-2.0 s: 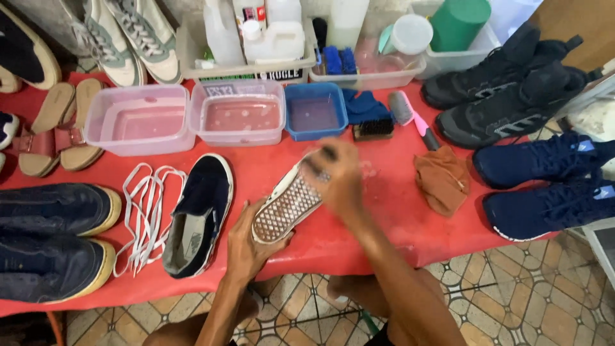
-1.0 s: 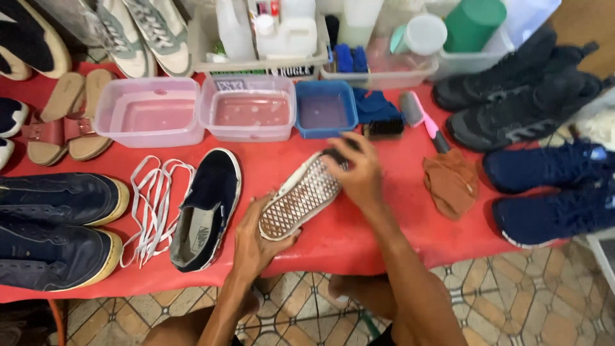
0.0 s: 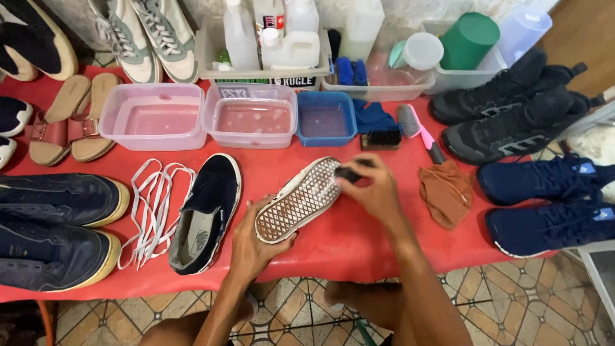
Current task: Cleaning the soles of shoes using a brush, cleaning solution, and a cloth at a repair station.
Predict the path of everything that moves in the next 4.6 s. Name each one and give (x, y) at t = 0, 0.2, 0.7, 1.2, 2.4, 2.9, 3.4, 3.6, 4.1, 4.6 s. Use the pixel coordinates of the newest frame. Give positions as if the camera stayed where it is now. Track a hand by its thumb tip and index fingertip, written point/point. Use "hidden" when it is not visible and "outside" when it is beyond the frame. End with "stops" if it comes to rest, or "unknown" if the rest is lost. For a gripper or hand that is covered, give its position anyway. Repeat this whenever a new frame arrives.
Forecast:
black scrubbing brush: (353, 171) (327, 204) (355, 174) (320, 187) (314, 206) (352, 181) (306, 209) (343, 159) (327, 174) (272, 228)
right hand: (336, 188)/(339, 170) (321, 213)/(318, 197) (335, 187)/(341, 170) (308, 200)/(308, 181) (308, 213)/(307, 196) (332, 193)/(337, 175) (300, 216)/(299, 197) (324, 170)/(330, 155) (307, 187)/(309, 171) (265, 238)/(262, 219)

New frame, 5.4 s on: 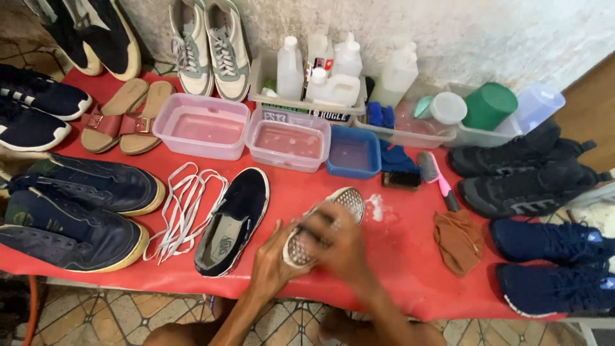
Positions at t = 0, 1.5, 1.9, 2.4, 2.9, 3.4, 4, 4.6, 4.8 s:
black scrubbing brush: (316, 228) (359, 225) (356, 228) (333, 243) (359, 224) (449, 216) (439, 221) stops
orange-brown cloth: (458, 241) (458, 241) (458, 241) (458, 241) (458, 241) (458, 241) (473, 222) (435, 205) (421, 199)
right hand: (301, 239)/(304, 222) (326, 238)/(331, 222) (326, 241)/(330, 225) (316, 253)/(314, 235) (324, 238)/(328, 216) (396, 207)/(415, 198) (460, 222)/(465, 222) (449, 201)/(443, 195) (424, 197)/(423, 190)

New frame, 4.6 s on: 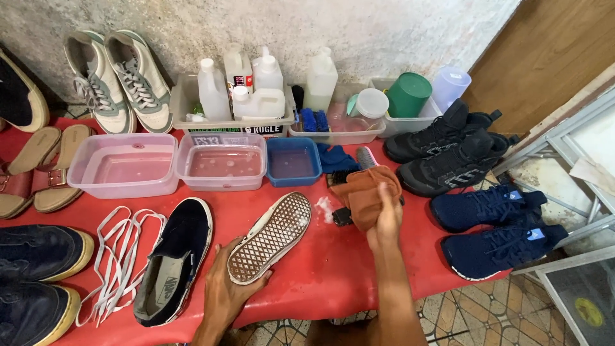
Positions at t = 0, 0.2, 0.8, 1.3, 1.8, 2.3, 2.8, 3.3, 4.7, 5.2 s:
orange-brown cloth: (368, 195) (352, 193) (342, 195) (336, 198) (347, 196) (296, 209) (238, 250) (266, 227) (298, 216) (278, 222)
right hand: (384, 188)/(380, 183) (358, 190)/(358, 183) (364, 189)/(350, 179) (363, 190)/(348, 182) (367, 193)/(356, 183) (292, 221)/(295, 197) (244, 281)/(228, 260) (275, 249)/(261, 232) (313, 218)/(306, 200) (278, 237)/(265, 230)

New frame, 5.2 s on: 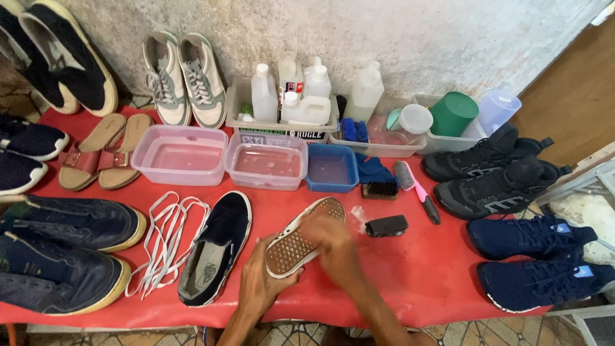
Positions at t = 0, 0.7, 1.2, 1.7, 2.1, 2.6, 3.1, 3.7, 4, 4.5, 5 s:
orange-brown cloth: (317, 226) (326, 219) (329, 221) (278, 274) (324, 222) (285, 250) (275, 271) (316, 217) (335, 201) (334, 214) (317, 222)
left hand: (299, 276)/(278, 238) (299, 274)/(277, 237) (299, 275)/(278, 238) (289, 267)/(277, 235) (298, 276)/(277, 237) (297, 276)/(276, 236) (280, 266)/(276, 236) (300, 280)/(278, 238) (300, 281)/(282, 239) (305, 276)/(285, 242) (305, 276)/(285, 245)
right hand: (314, 241)/(302, 232) (318, 227)/(323, 208) (336, 229)/(327, 219) (283, 278)/(281, 268) (321, 229)/(320, 219) (293, 255)/(292, 248) (271, 282)/(272, 272) (313, 229)/(303, 218) (338, 216)/(330, 198) (335, 223)/(324, 210) (321, 225)/(310, 223)

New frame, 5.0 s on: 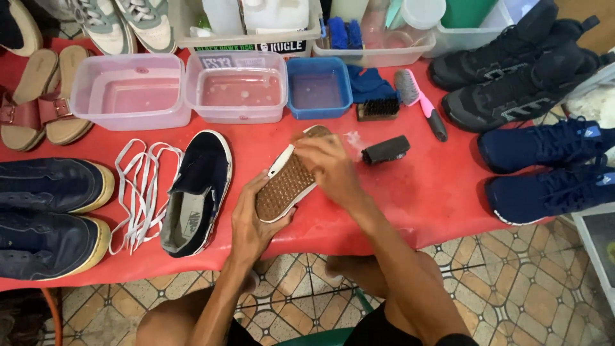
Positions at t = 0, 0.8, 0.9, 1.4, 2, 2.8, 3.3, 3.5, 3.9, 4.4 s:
orange-brown cloth: (305, 147) (341, 154) (331, 170) (330, 142) (324, 156) (324, 165) (274, 156) (273, 158) (279, 154) (318, 139)
right hand: (310, 149)/(297, 149) (335, 151)/(338, 151) (324, 172)/(328, 173) (325, 155)/(324, 140) (321, 162)/(320, 154) (323, 161)/(321, 157) (286, 180)/(278, 164) (281, 186)/(271, 173) (296, 184)/(277, 181) (327, 151)/(320, 138)

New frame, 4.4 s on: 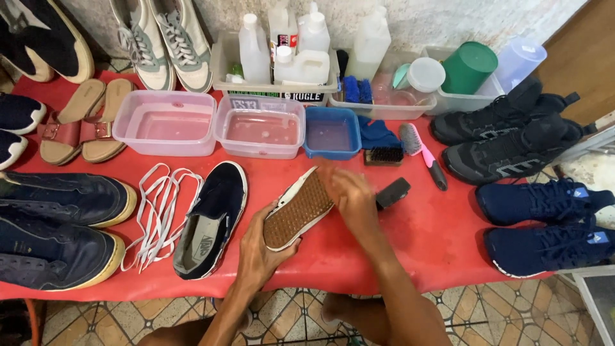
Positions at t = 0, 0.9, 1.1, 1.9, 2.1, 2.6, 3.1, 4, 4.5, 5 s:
navy slip-on shoe with brown waffle sole: (300, 210) (300, 208) (301, 206) (298, 207) (298, 206) (298, 209) (305, 206) (297, 182) (284, 202) (304, 198)
orange-brown cloth: (329, 176) (323, 190) (330, 169) (328, 173) (303, 188) (403, 170) (441, 197) (437, 213) stops
left hand: (299, 243)/(274, 203) (295, 243)/(276, 205) (296, 244)/(277, 208) (296, 242)/(263, 196) (297, 244)/(263, 196) (301, 251)/(263, 200) (304, 244)/(276, 194) (282, 219)/(273, 192) (317, 253)/(281, 206) (306, 245)/(288, 201)
right hand: (335, 187)/(330, 175) (326, 209)/(325, 188) (336, 184)/(333, 167) (332, 186)/(324, 175) (306, 210)/(295, 201) (405, 187)/(409, 180) (430, 194)/(441, 187) (298, 222)/(315, 182) (292, 227)/(300, 180) (308, 219)/(313, 181)

